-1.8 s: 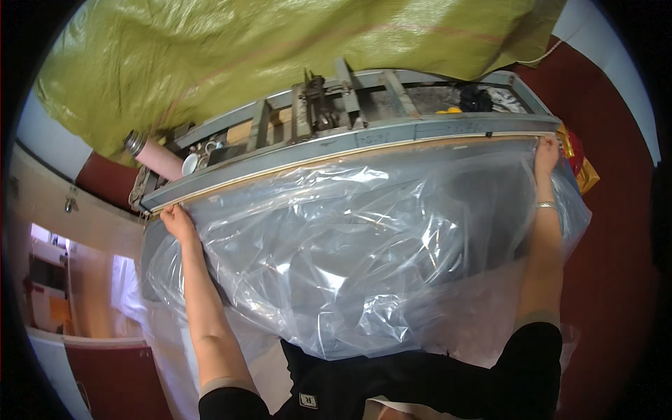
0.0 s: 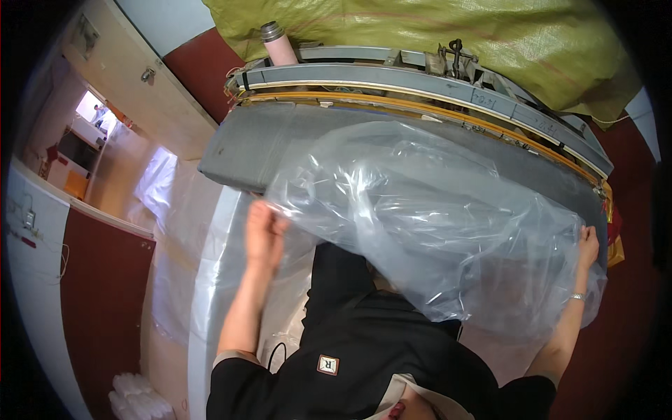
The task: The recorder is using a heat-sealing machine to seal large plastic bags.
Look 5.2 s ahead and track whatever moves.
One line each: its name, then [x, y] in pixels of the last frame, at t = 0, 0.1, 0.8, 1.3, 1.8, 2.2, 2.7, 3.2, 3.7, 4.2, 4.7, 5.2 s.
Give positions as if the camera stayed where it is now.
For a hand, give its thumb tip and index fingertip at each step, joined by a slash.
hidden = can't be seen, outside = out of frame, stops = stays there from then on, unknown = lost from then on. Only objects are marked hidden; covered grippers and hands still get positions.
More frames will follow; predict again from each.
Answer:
large clear plastic bag: [430, 226] [419, 235] [426, 239] [424, 235] [419, 240] [419, 232] [436, 238] [436, 210] [440, 197] [435, 195] [421, 205] [415, 216]
left hand: [282, 213]/[283, 217] [212, 178]/[216, 184] [298, 195]/[300, 175] [298, 154]/[293, 157] [285, 165]/[285, 166] [290, 132]/[291, 135] [313, 126]/[310, 124] [283, 100]/[286, 106] [283, 95]/[282, 99] [277, 92]/[277, 95] [256, 119]/[253, 118] [251, 142]/[253, 142]
right hand: [585, 227]/[587, 233] [585, 226]/[587, 233] [591, 235]/[592, 239] [592, 235]/[593, 239] [591, 236]/[592, 240] [592, 237]/[592, 240] [595, 244]/[594, 245] [603, 213]/[600, 212] [576, 170]/[576, 175] [581, 174]/[582, 176] [546, 286]/[547, 284] [529, 333]/[531, 333]

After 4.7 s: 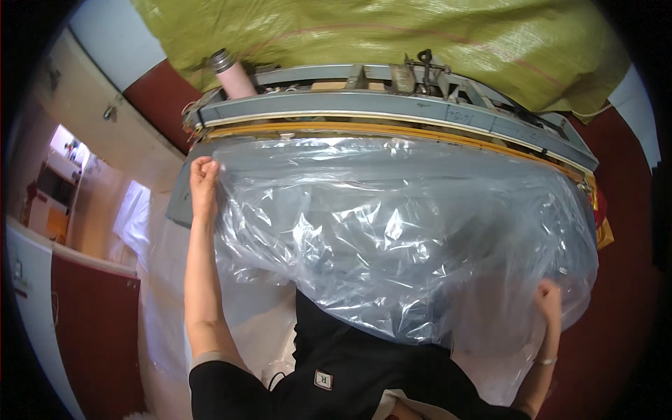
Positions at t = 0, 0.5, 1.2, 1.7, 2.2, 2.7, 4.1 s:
large clear plastic bag: [399, 236] [394, 229] [514, 359] [522, 360] [514, 349] [541, 347] [508, 358]
left hand: [215, 162]/[212, 161] [214, 185]/[216, 184] [205, 189]/[206, 189] [206, 197]/[208, 196] [210, 195]/[213, 194] [180, 249]/[181, 249] [201, 281]/[203, 280]
right hand: [537, 292]/[538, 289] [524, 332]/[527, 332] unknown

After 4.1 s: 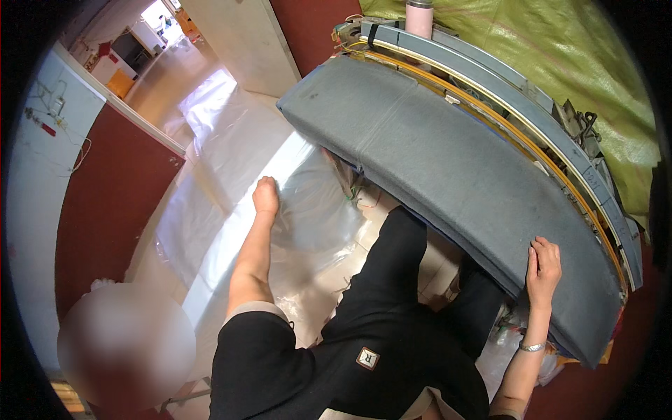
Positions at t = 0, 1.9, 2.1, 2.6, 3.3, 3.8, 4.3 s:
large clear plastic sheet: [257, 210] [433, 295] [442, 251] [460, 240] [458, 239] [440, 216] [439, 190]
large clear plastic sheet: hidden hidden hidden hidden hidden [230, 248] [214, 274]
left hand: [271, 187]/[272, 187] [365, 218]/[369, 213] [302, 105]/[303, 101] [359, 90]/[347, 77] [293, 72]/[287, 71] [215, 227]/[203, 225] [193, 304]/[193, 305]

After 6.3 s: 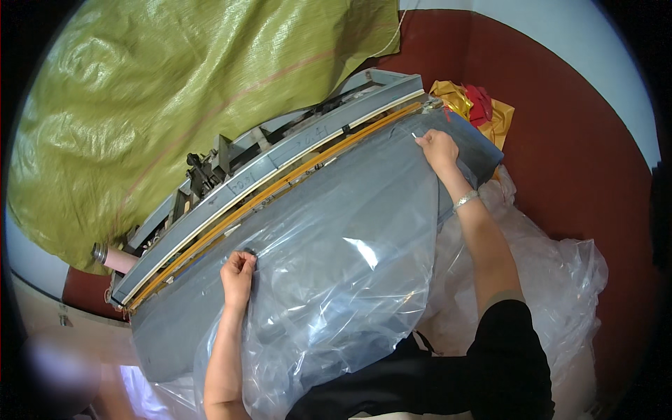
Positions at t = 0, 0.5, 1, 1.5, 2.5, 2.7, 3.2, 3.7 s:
large clear plastic sheet: [310, 247] [310, 247] [310, 247] [279, 314] [302, 317] [303, 304] [308, 288] [305, 296]
large clear plastic sheet: [336, 289] [330, 292] [246, 359] [266, 342] [290, 334] [290, 318] [291, 292] [285, 296]
left hand: [254, 257]/[252, 262] [259, 378]/[267, 364] [122, 396]/[123, 398] [157, 343]/[145, 337] [170, 315]/[163, 311] [145, 315]/[145, 315] [137, 306]/[141, 310] [135, 305]/[136, 308]
right hand: [420, 140]/[428, 144] [425, 131]/[434, 127] [429, 126]/[433, 124] [485, 132]/[490, 125] [507, 136]/[506, 136] [488, 124]/[491, 119] [418, 110]/[421, 111] [421, 104]/[425, 103]

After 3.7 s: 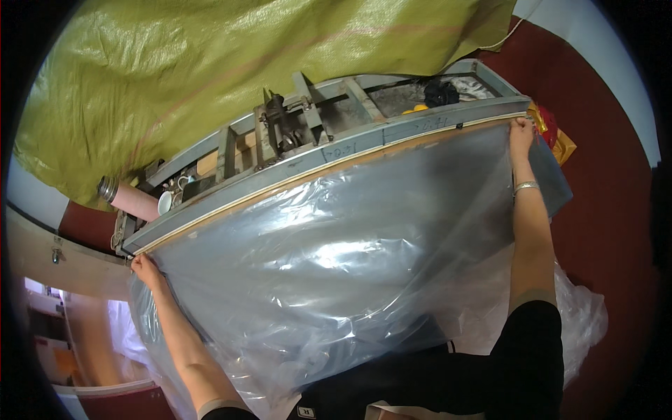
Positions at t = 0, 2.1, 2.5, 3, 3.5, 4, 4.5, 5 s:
large clear plastic sheet: [341, 273] [326, 302] [327, 301] [332, 297] [330, 296] [340, 294] [351, 270] [344, 277]
large clear plastic sheet: [336, 278] [321, 308] [322, 307] [326, 303] [325, 302] [333, 295] [347, 271] [338, 279]
left hand: [141, 251]/[142, 254] [223, 287]/[207, 265] [237, 284]/[236, 274] [207, 260]/[193, 249] [205, 250]/[201, 246] [151, 249]/[156, 248] [154, 239]/[159, 245] [151, 247]/[149, 248]
right hand: [514, 117]/[517, 118] [556, 171]/[559, 171] [557, 171]/[560, 172] [557, 170]/[560, 170] [560, 172]/[563, 173] [563, 153]/[556, 149] [505, 116]/[508, 118] [515, 118]/[517, 117]

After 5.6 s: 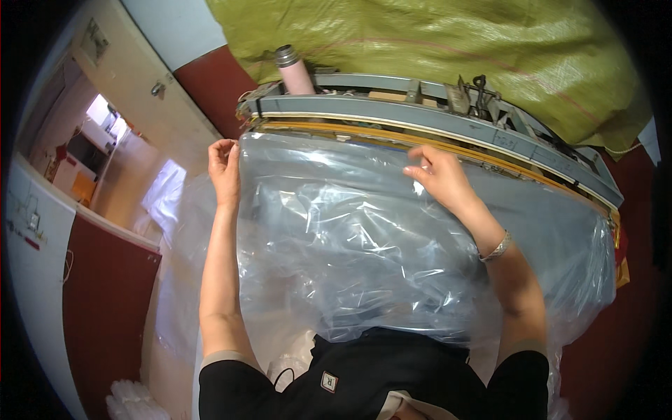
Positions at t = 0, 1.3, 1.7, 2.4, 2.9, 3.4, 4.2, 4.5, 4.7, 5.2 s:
large clear plastic sheet: [388, 252] [429, 276] [428, 271] [434, 275] [442, 251] [446, 241] [445, 276] [447, 291] [435, 294] [417, 270]
large clear plastic sheet: [383, 247] [430, 271] [428, 266] [434, 270] [437, 249] [442, 239] [442, 270] [444, 285] [431, 288] [419, 254]
left hand: [235, 148]/[231, 145] [373, 197]/[364, 177] [370, 212]/[381, 181] [371, 176]/[367, 175] [316, 129]/[315, 134] [304, 126]/[303, 129] [438, 184]/[437, 191] [447, 207]/[443, 206] [430, 211]/[426, 205] [343, 209]/[334, 167]
right hand: [416, 171]/[421, 162] [602, 266]/[602, 273] [602, 266]/[602, 273] [620, 279]/[618, 279] [586, 204]/[586, 208] [589, 205]/[591, 205] [625, 268]/[630, 266] [494, 213]/[497, 189] [445, 216]/[439, 204] [540, 182]/[529, 180]

